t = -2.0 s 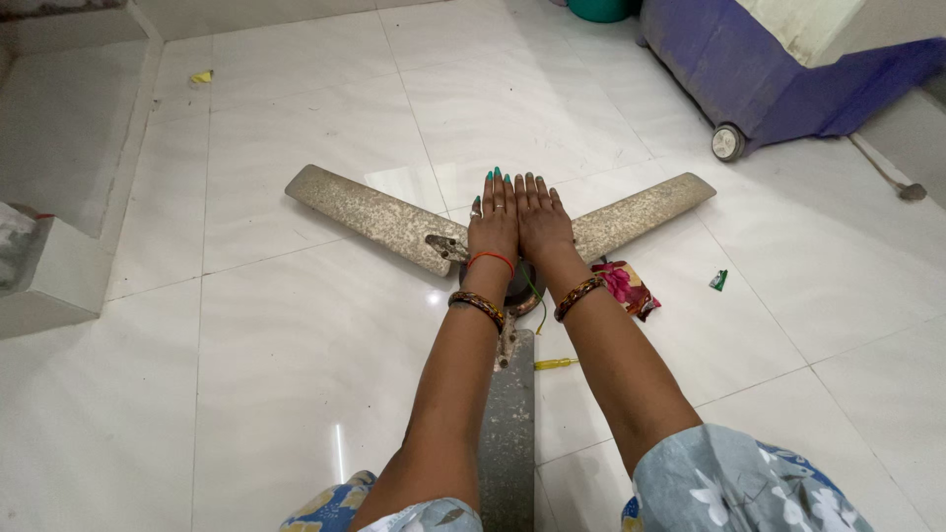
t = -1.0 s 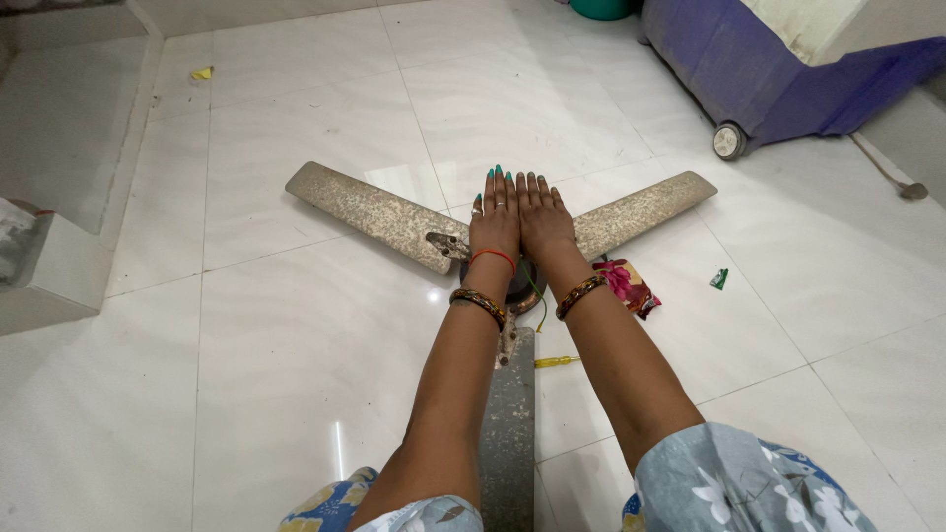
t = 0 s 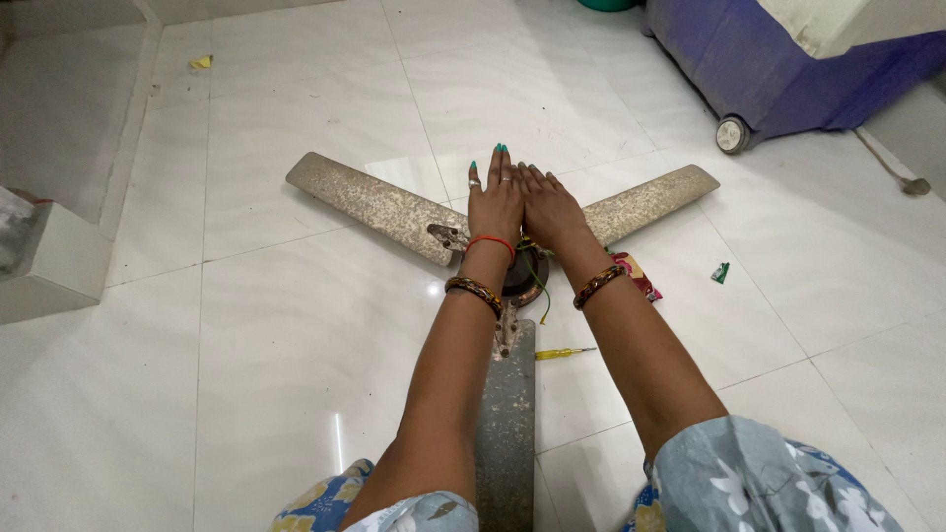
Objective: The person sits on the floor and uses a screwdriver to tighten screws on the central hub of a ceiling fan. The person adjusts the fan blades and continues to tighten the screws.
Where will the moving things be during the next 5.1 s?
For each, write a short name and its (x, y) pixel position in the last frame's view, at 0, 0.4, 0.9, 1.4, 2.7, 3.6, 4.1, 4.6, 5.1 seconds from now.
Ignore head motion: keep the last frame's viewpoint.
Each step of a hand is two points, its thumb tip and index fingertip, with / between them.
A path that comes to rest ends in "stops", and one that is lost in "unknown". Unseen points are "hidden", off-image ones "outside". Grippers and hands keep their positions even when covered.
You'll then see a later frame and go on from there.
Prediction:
yellow screwdriver: (562, 353) (562, 353) (562, 353) (574, 339) (587, 325) (527, 275) stops
left hand: (509, 221)/(515, 167) (515, 187)/(518, 150) (497, 264)/(482, 236) (518, 330)/(517, 319) (515, 308)/(522, 299) (521, 283)/(526, 270) (522, 286)/(529, 271) (517, 288)/(525, 271) (516, 284)/(519, 271)
right hand: (523, 209)/(515, 171) (528, 203)/(524, 185) (549, 264)/(552, 254) (546, 357)/(545, 346) (578, 332)/(592, 304) (530, 279)/(529, 263) (531, 279)/(532, 263) (533, 278)/(530, 259) (529, 279)/(517, 260)

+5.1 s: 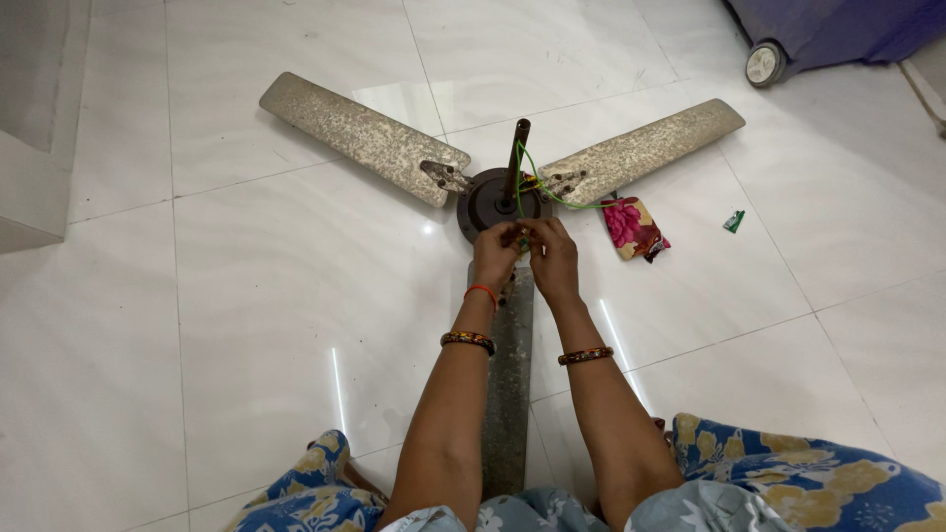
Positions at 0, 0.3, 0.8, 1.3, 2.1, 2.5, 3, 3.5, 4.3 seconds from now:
yellow screwdriver: (525, 238) (522, 235) (520, 232) (511, 231) stops
right hand: (532, 240)/(521, 219) (531, 235)/(520, 217) (527, 231)/(519, 216) (524, 235)/(529, 229) (518, 230)/(517, 224) (523, 234)/(517, 226) (519, 234)/(503, 223) (514, 225)/(514, 206) (514, 234)/(504, 220)

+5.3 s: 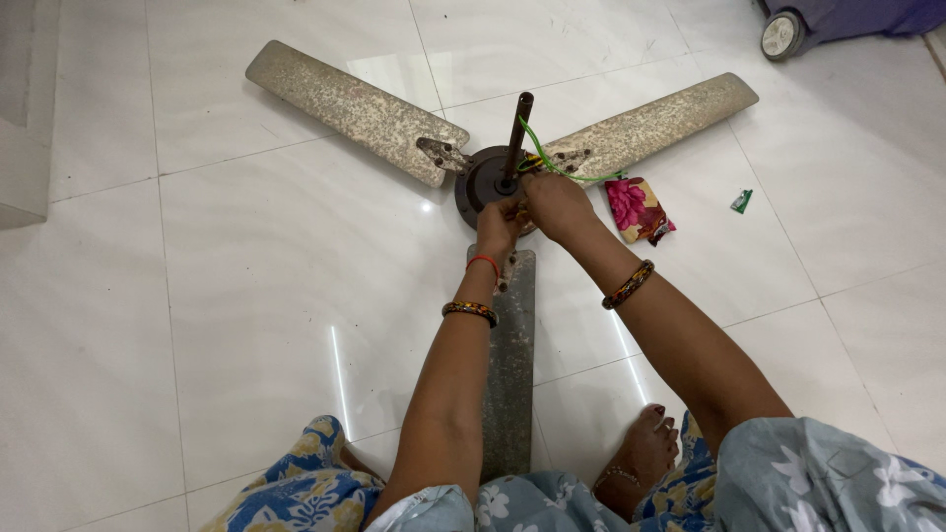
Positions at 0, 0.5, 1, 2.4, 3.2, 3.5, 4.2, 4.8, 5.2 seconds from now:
yellow screwdriver: (522, 210) (516, 208) (519, 212) (522, 210) (516, 209) (514, 210) (517, 214) (521, 228) (522, 229)
left hand: (526, 215)/(526, 202) (525, 215)/(525, 199) (527, 215)/(526, 199) (532, 213)/(527, 195) (525, 215)/(525, 202) (527, 214)/(523, 198) (528, 216)/(527, 198) (521, 212)/(526, 205) (502, 205)/(507, 205)
right hand: (537, 201)/(534, 192) (520, 209)/(520, 192) (525, 207)/(525, 190) (527, 210)/(521, 192) (516, 208)/(523, 191) (520, 203)/(519, 194) (521, 211)/(521, 197) (525, 206)/(522, 194) (551, 238)/(551, 229)

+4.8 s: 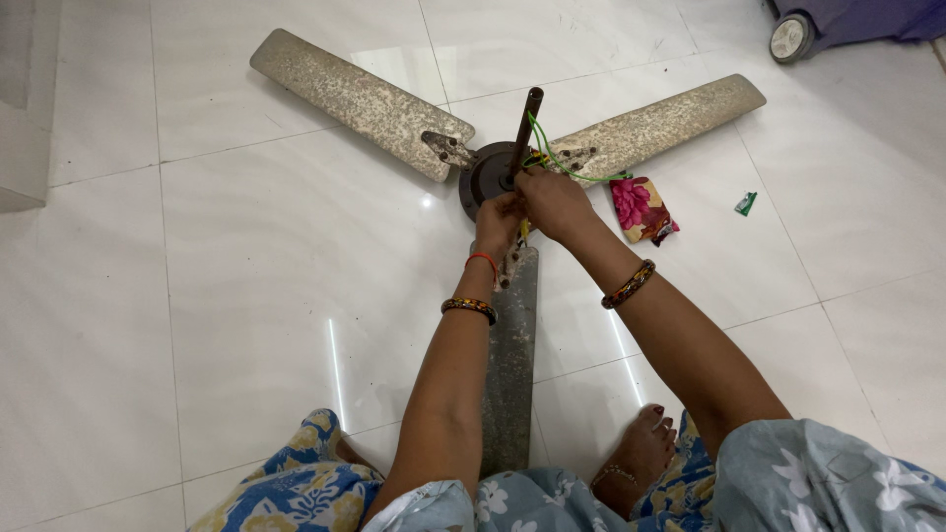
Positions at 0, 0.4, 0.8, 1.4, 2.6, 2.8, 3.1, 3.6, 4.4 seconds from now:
yellow screwdriver: (523, 225) (524, 225) (528, 219) (487, 197) (479, 207) (474, 215) (482, 222) (508, 231) (512, 228)
small dark screw: hidden hidden hidden (546, 238) (623, 246) (622, 250) (619, 257) (614, 270) (614, 270)
left hand: (523, 208)/(529, 201) (505, 200)/(510, 200) (505, 218)/(507, 212) (488, 199)/(489, 187) (478, 210)/(479, 196) (474, 219)/(475, 206) (480, 226)/(485, 212) (507, 234)/(514, 216) (498, 238)/(506, 233)
right hand: (529, 202)/(526, 190) (553, 235)/(553, 226) (532, 240)/(537, 230) (550, 236)/(544, 237) (606, 272)/(620, 235) (611, 273)/(617, 236) (617, 263)/(611, 230) (552, 263)/(545, 232) (534, 232)/(541, 228)

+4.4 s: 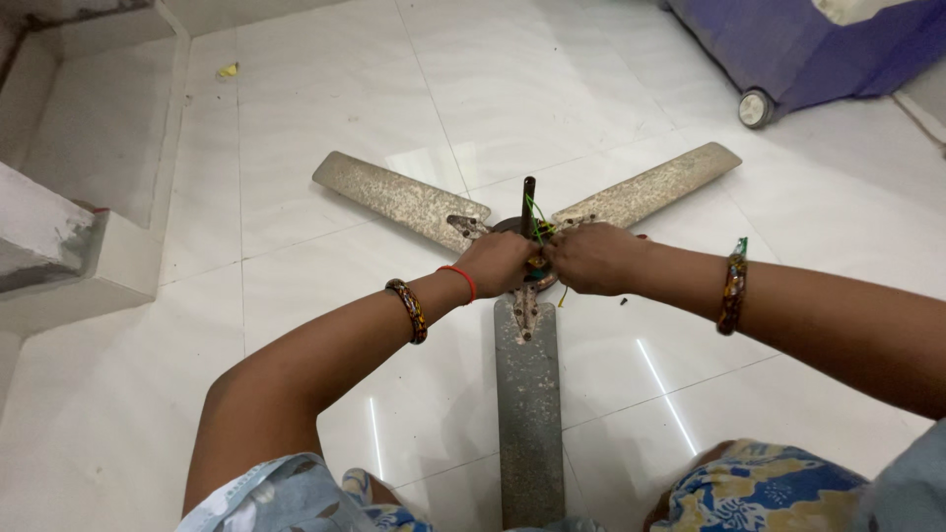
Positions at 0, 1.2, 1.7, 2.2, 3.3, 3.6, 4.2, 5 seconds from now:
yellow screwdriver: (537, 260) (526, 222) (526, 223) (525, 220) (529, 219) (528, 220) (527, 223) (518, 230)
left hand: (522, 271)/(531, 265) (518, 227)/(526, 210) (516, 227)/(524, 214) (519, 228)/(522, 217) (525, 228)/(523, 220) (524, 228)/(524, 220) (526, 232)/(529, 218) (518, 235)/(519, 232)
right hand: (559, 264)/(566, 259) (527, 219)/(541, 213) (527, 221)/(541, 215) (526, 222)/(539, 215) (531, 227)/(543, 216) (533, 225)/(544, 216) (528, 226)/(539, 216) (535, 231)/(527, 219)

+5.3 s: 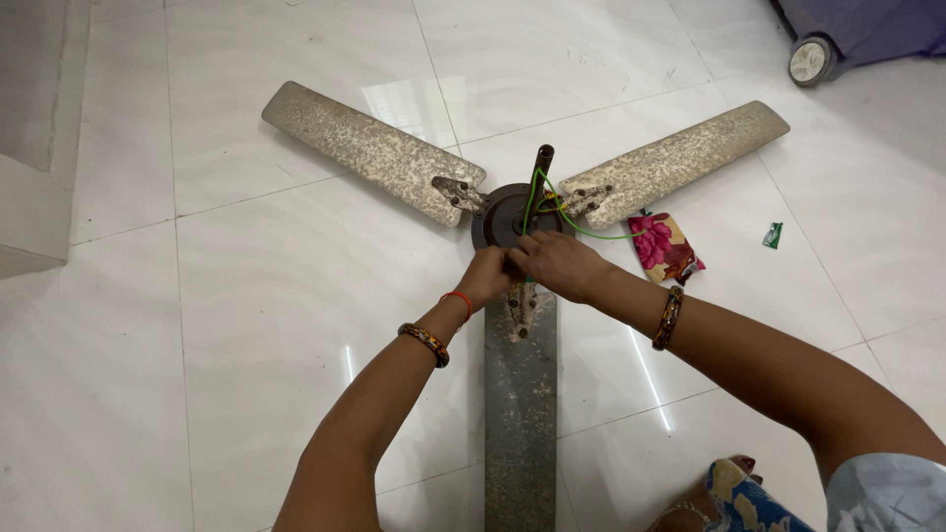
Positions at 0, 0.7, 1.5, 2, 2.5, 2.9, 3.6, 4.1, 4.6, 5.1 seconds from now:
left hand: (521, 273)/(517, 272) (524, 270)/(522, 265) (521, 263)/(523, 253) (522, 266)/(526, 253) (515, 264)/(518, 255) (515, 265)/(521, 259) (525, 270)/(531, 262) stops
right hand: (538, 272)/(525, 258) (539, 267)/(526, 254) (526, 263)/(532, 245) (520, 262)/(536, 260) (525, 261)/(526, 257) (534, 263)/(518, 249) (541, 271)/(519, 260) (524, 267)/(532, 252) (546, 265)/(535, 254) (545, 269)/(523, 250)

